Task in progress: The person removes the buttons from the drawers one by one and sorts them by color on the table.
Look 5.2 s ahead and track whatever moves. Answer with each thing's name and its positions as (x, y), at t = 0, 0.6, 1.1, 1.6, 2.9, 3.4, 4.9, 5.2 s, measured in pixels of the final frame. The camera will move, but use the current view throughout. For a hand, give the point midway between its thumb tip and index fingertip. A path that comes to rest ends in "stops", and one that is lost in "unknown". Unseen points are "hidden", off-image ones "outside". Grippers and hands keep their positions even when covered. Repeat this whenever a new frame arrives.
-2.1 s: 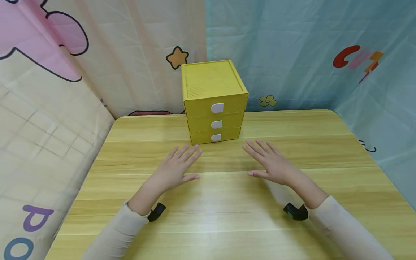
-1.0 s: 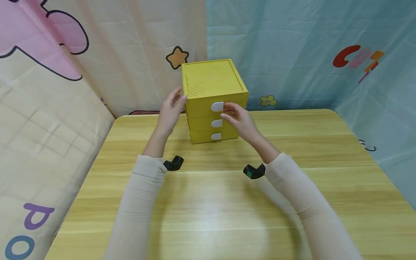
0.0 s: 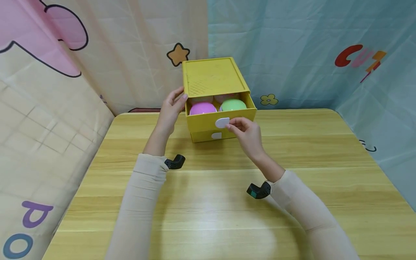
yellow drawer with white handle: (221, 114) (225, 125) (226, 128) stops
green dome button: (233, 106) (233, 106) (233, 106) (233, 106) (240, 139) (240, 130) (287, 169) (286, 171)
right hand: (226, 125) (234, 147) (235, 156) (235, 161) (236, 140) (238, 129) (287, 166) (285, 168)

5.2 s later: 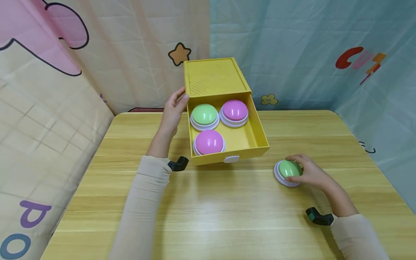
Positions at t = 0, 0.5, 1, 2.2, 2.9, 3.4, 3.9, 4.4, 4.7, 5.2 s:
pink dome button: (209, 143) (209, 143) (209, 143) (209, 143) (214, 142) (235, 130) (282, 142) (304, 174) (306, 190) (304, 211)
right hand: (286, 169) (287, 157) (275, 137) (211, 140) (215, 140) (239, 129) (289, 143) (310, 175) (313, 191) (309, 211)

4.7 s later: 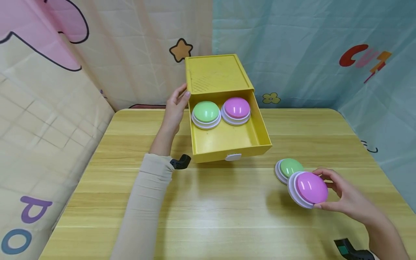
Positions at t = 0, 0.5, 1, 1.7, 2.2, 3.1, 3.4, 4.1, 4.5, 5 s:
pink dome button: (308, 189) (306, 211) (304, 214) stops
pink dome button: (236, 110) (236, 110) (236, 110) (236, 110) (236, 110) (235, 111) (235, 111) (238, 115) (259, 112) (304, 138)
right hand: (314, 190) (310, 211) (309, 214) (299, 157) (264, 121) (231, 112) (230, 112) (235, 115) (257, 112) (302, 138)

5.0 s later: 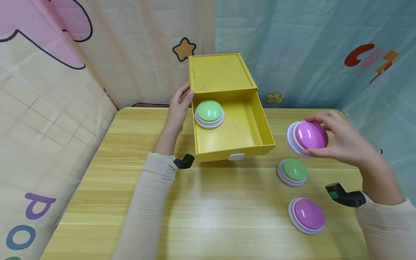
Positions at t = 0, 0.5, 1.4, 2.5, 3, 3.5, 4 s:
pink dome button: (308, 139) (342, 178) (355, 215) (344, 212) stops
right hand: (306, 139) (339, 175) (356, 209) (315, 150) (271, 127) (236, 115) (224, 111)

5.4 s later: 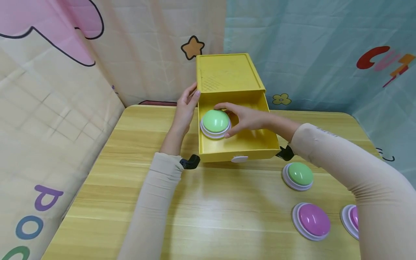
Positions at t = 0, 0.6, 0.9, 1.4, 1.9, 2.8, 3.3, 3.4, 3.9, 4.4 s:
green dome button: (215, 123) (216, 128) (221, 123) (258, 124) (314, 143) (341, 180) (338, 180) stops
right hand: (218, 121) (217, 124) (223, 120) (263, 120) (319, 142) (345, 176) (345, 177) (346, 175) (327, 164) (267, 179)

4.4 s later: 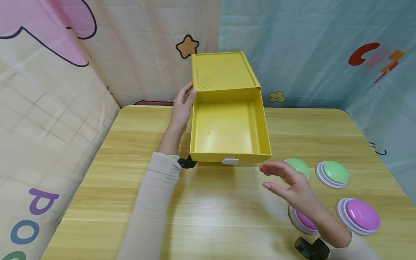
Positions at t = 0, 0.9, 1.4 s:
yellow drawer with white handle: (229, 127) (230, 126) (232, 117)
right hand: (264, 176) (237, 163) (239, 137)

